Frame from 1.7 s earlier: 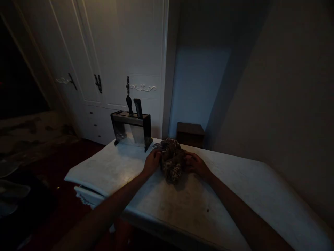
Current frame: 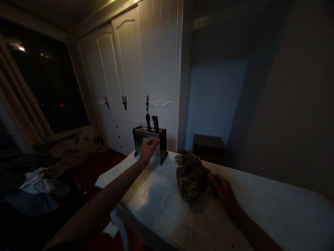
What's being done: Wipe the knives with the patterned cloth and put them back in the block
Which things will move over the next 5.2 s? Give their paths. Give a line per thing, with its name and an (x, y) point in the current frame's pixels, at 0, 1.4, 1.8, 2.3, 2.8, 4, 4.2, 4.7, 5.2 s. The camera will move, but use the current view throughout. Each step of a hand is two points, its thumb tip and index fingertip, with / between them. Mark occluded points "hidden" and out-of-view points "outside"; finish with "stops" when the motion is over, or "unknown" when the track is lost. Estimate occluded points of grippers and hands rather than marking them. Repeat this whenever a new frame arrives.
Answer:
steel cleaver with black handle: (157, 130) (153, 121) (152, 111) (171, 129) (189, 137) (210, 166) (210, 165) (207, 168) (190, 150)
brown patterned cloth: (192, 177) (192, 177) (192, 177) (192, 177) (191, 178) (206, 181) (207, 179) (206, 181) (216, 183)
left hand: (159, 141)/(159, 141) (157, 112)/(154, 114) (156, 93)/(152, 94) (175, 110)/(171, 114) (184, 127)/(183, 129) (195, 178)/(194, 168) (192, 181)/(193, 174) (197, 185)/(195, 188) (191, 169)/(187, 175)
right hand: (208, 175)/(208, 179) (206, 177)/(203, 179) (211, 175)/(207, 176) (198, 179)/(198, 168) (193, 184)/(191, 174) (215, 171)/(212, 174) (215, 170)/(214, 170) (212, 172)/(213, 169) (226, 172)/(224, 168)

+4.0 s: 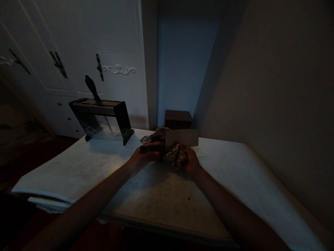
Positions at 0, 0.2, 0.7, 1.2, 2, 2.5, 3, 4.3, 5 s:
steel cleaver with black handle: (175, 139) (175, 138) (172, 141) (155, 126) (162, 132) (161, 133) (166, 134) (169, 144) (168, 143)
brown patterned cloth: (171, 153) (171, 151) (170, 153) (179, 153) (178, 168) (182, 152) (173, 166) (198, 156) (200, 158)
left hand: (159, 154)/(160, 143) (156, 157)/(158, 150) (163, 159)/(160, 162) (156, 145)/(152, 152) (160, 152)/(158, 157) (159, 151)/(155, 156) (160, 156)/(158, 156) (157, 158)/(155, 157) (156, 157)/(155, 158)
right hand: (179, 143)/(177, 146) (179, 142)/(179, 142) (176, 144)/(177, 141) (188, 142)/(188, 138) (169, 160)/(168, 145) (186, 143)/(189, 136) (164, 156)/(160, 140) (198, 140)/(198, 133) (198, 141)/(198, 136)

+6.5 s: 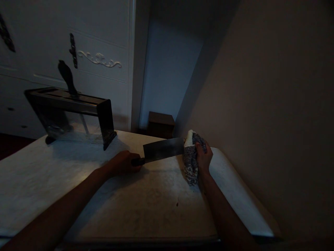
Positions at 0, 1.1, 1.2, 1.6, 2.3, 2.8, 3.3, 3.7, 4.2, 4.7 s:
steel cleaver with black handle: (157, 151) (154, 142) (153, 142) (158, 141) (153, 148) (152, 141) (156, 140) (159, 142) (152, 139) (151, 142)
brown patterned cloth: (192, 156) (186, 163) (186, 164) (168, 176) (174, 156) (180, 153) (180, 159) (180, 165) (175, 171) (174, 174)
left hand: (140, 166)/(137, 166) (143, 159)/(138, 161) (144, 158)/(139, 161) (145, 162)/(141, 163) (143, 162)/(139, 162) (144, 159)/(138, 163) (153, 165)/(145, 165) (153, 167)/(146, 168) (142, 153)/(141, 163) (144, 160)/(140, 162)
right hand: (198, 142)/(198, 138) (189, 148)/(186, 147) (188, 149)/(185, 147) (158, 161)/(156, 147) (173, 140)/(172, 133) (182, 139)/(182, 135) (178, 144)/(178, 138) (175, 148)/(175, 142) (170, 155)/(170, 147) (169, 157)/(169, 149)

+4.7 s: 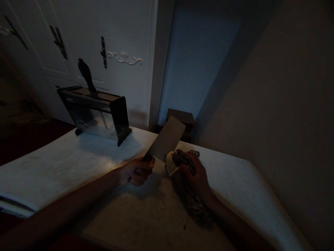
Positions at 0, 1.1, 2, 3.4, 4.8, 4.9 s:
steel cleaver with black handle: (162, 145) (162, 145) (160, 139) (167, 151) (163, 147) (161, 145)
brown patterned cloth: (185, 186) (186, 188) (173, 168) (203, 149) (206, 182) (203, 184)
left hand: (152, 165)/(148, 166) (154, 166)/(147, 167) (155, 167)/(147, 170) (152, 168)/(145, 168) (151, 166)/(144, 167) (151, 162)/(141, 166)
right hand: (182, 164)/(182, 154) (183, 164)/(184, 155) (157, 161)/(154, 146) (211, 131)/(210, 124) (192, 155)/(184, 151) (184, 158)/(177, 152)

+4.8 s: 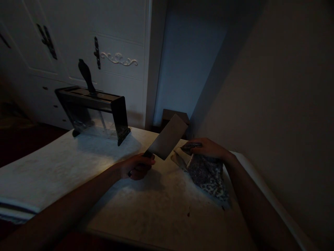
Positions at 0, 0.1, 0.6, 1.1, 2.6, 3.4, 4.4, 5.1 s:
steel cleaver with black handle: (164, 144) (162, 142) (156, 135) (155, 134) (161, 135) (160, 132) (158, 129) (142, 124)
brown patterned cloth: (205, 173) (202, 175) (193, 179) (175, 183) (178, 189) (176, 189) (176, 189) (177, 176)
left hand: (154, 162)/(147, 163) (153, 158)/(143, 163) (156, 154)/(147, 157) (158, 153)/(148, 157) (149, 144)/(152, 162) (159, 158)/(157, 154) (157, 156)/(155, 154) (153, 146)/(152, 147)
right hand: (190, 150)/(183, 147) (184, 153)/(177, 148) (178, 168)/(169, 161) (166, 173)/(161, 157) (161, 163)/(157, 161) (166, 161)/(160, 148) (166, 159)/(160, 151) (180, 137)/(184, 134)

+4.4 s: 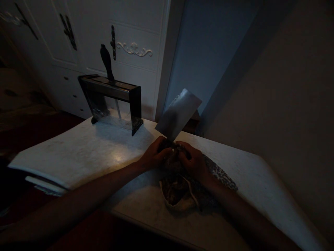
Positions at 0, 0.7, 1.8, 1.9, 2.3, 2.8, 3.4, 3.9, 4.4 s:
steel cleaver with black handle: (174, 121) (158, 114) (161, 116) (160, 115) (165, 122) (169, 123) (191, 120) (203, 121) (197, 121)
brown patterned cloth: (190, 183) (190, 170) (181, 181) (181, 181) (182, 184) (182, 185) (183, 187) (181, 180) (182, 182)
left hand: (172, 149)/(169, 146) (169, 137)/(166, 139) (172, 143)/(171, 141) (172, 143)/(170, 143) (176, 147)/(172, 149) (173, 139)/(178, 141) (182, 162)/(181, 149) (169, 135)/(169, 145) (174, 149)/(180, 141)
right hand: (180, 153)/(174, 144) (196, 131)/(199, 128) (169, 148)/(167, 144) (168, 148)/(166, 146) (166, 155)/(165, 145) (169, 147)/(168, 143) (183, 138)/(184, 146) (179, 142)/(184, 139) (177, 143)/(176, 139)

